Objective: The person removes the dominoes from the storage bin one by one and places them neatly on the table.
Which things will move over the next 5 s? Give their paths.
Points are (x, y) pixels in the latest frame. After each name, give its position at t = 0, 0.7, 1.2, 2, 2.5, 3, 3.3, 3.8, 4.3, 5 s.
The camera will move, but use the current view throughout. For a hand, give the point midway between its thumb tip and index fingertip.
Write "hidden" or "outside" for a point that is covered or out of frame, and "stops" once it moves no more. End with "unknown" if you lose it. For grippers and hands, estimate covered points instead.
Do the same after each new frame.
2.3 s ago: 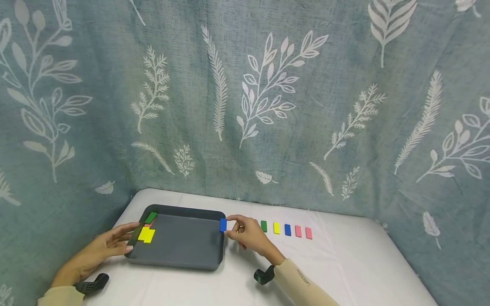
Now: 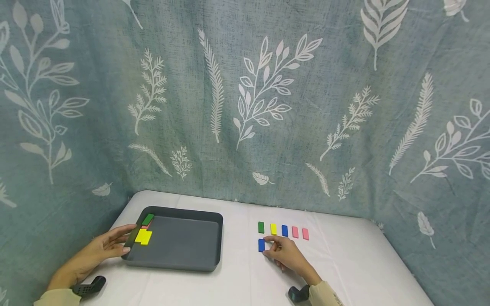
right hand: (268, 243) (263, 232) (243, 219) (209, 210) (192, 211) (179, 214) (172, 217) (170, 221) (167, 222) (162, 221)

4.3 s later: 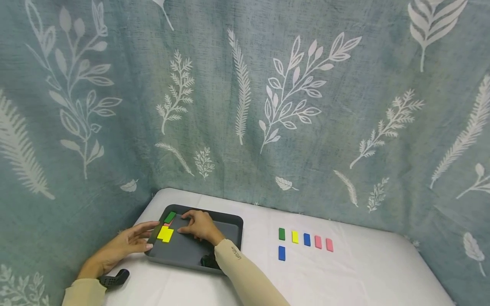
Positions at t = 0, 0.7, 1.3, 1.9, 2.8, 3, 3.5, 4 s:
green domino: (170, 217) (170, 217) (169, 218) (168, 218) (178, 217) (185, 217) (202, 215) (223, 219)
right hand: (188, 221) (184, 220) (182, 219) (178, 216) (188, 215) (194, 215) (210, 214) (231, 218)

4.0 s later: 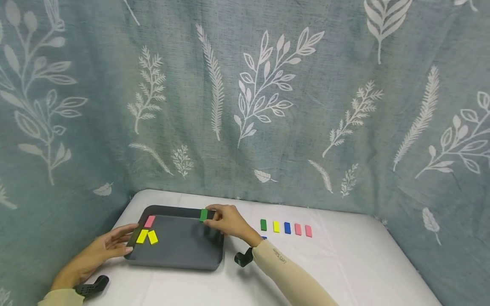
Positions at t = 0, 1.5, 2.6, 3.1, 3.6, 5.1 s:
green domino: (204, 215) (258, 233) (279, 243) stops
right hand: (212, 214) (264, 231) (285, 240) (284, 241) (284, 242) (252, 222)

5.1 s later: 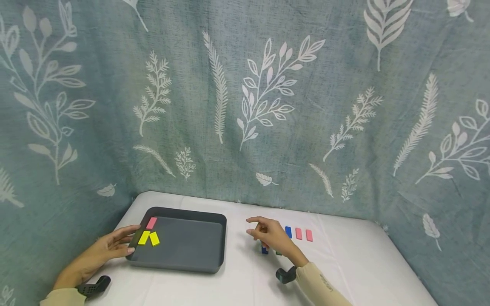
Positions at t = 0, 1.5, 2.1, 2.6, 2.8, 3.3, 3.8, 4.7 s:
right hand: (253, 224) (197, 217) (187, 214) (179, 220) (177, 223) (170, 229) (166, 232) (164, 232)

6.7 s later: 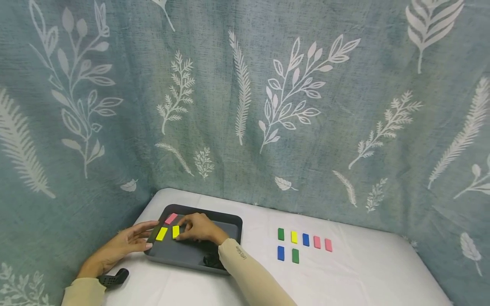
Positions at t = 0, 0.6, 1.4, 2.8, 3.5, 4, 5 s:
yellow domino: (175, 231) (191, 226) (218, 229) (264, 238) (287, 248) (300, 254) (309, 258)
right hand: (185, 229) (200, 225) (227, 226) (271, 236) (293, 246) (305, 252) (314, 255)

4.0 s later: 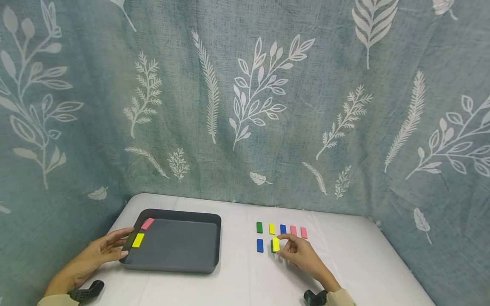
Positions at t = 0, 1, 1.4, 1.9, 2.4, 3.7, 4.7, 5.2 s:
yellow domino: (276, 244) (285, 246) stops
right hand: (281, 241) (291, 244) (291, 244) (289, 236) (270, 224) (215, 213) (184, 215) (174, 218)

